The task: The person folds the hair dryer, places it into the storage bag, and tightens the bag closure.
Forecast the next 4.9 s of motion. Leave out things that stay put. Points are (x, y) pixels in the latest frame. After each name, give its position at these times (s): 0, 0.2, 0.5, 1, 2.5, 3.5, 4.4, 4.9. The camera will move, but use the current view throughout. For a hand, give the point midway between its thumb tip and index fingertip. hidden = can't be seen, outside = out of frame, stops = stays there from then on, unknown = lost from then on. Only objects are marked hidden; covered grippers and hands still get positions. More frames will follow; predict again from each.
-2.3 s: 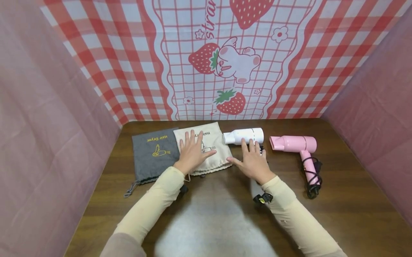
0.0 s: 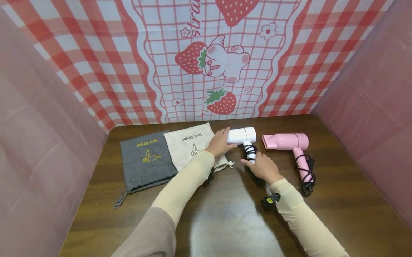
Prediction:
white hair dryer with black cord: (245, 140) (245, 140) (245, 140) (246, 140) (232, 138) (221, 148) (222, 152) (223, 154)
left hand: (236, 135) (236, 136) (235, 135) (235, 136) (221, 134) (211, 148) (212, 153) (212, 154)
right hand: (253, 159) (255, 163) (255, 161) (257, 159) (248, 158) (242, 168) (241, 173) (241, 174)

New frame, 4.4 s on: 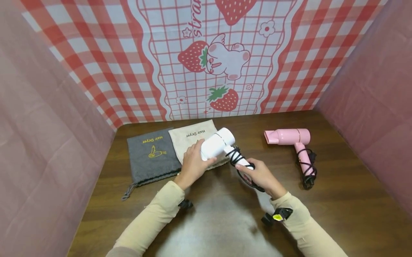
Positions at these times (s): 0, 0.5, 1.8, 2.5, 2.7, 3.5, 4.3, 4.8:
white hair dryer with black cord: (223, 146) (223, 147) (213, 159) (212, 164) (213, 165) (213, 160) (216, 162) (216, 163)
right hand: (242, 167) (242, 168) (237, 176) (237, 178) (236, 180) (236, 173) (233, 168) (233, 169)

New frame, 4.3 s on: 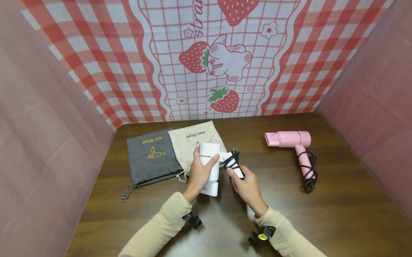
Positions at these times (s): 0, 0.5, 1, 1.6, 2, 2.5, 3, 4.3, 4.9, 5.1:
white hair dryer with black cord: (216, 164) (216, 165) (222, 164) (222, 166) (219, 166) (213, 163) (214, 162) (227, 159) (231, 162) (232, 164)
left hand: (212, 149) (212, 150) (217, 148) (217, 150) (214, 152) (208, 147) (208, 147) (207, 148) (209, 154) (209, 158)
right hand: (234, 170) (234, 171) (235, 167) (234, 167) (231, 169) (227, 166) (229, 168) (243, 164) (247, 165) (248, 167)

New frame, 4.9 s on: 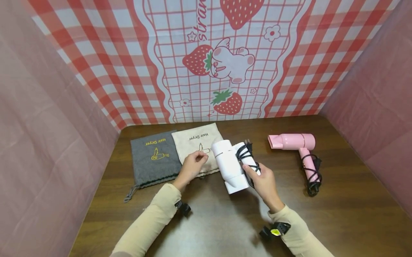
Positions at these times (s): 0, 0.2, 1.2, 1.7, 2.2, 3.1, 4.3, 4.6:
white hair dryer with black cord: (234, 164) (235, 166) (238, 171) (240, 174) (241, 174) (238, 176) (226, 186) (225, 187)
left hand: (211, 156) (211, 160) (206, 168) (206, 169) (208, 164) (212, 157) (217, 157) (218, 156)
right hand: (250, 167) (251, 169) (254, 174) (255, 175) (256, 176) (254, 178) (240, 185) (239, 187)

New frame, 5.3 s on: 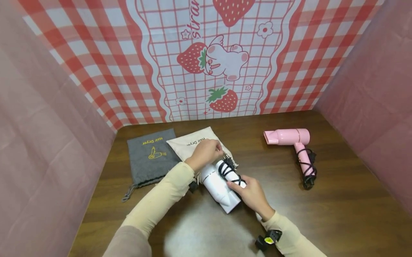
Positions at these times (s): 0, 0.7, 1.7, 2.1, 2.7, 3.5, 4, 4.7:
white hair dryer with black cord: (222, 183) (223, 182) (225, 178) (226, 170) (221, 162) (219, 161) (219, 163) (220, 165)
cream drawstring storage bag: (200, 149) (209, 150) stops
left hand: (225, 152) (223, 160) (211, 162) (214, 160) (220, 156) (222, 156) (224, 158) (222, 161)
right hand: (235, 184) (234, 177) (242, 176) (242, 168) (234, 161) (227, 155) (226, 149) (229, 164)

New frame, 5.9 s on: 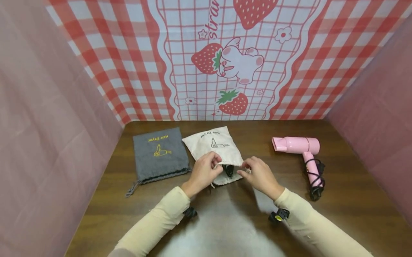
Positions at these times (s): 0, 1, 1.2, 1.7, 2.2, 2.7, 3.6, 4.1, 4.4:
left hand: (223, 164) (227, 164) (227, 165) (220, 164) (214, 166) (206, 168) (201, 172) (199, 175) (192, 181)
right hand: (243, 170) (234, 160) (235, 160) (237, 159) (240, 160) (248, 159) (246, 162) (250, 173) (254, 174)

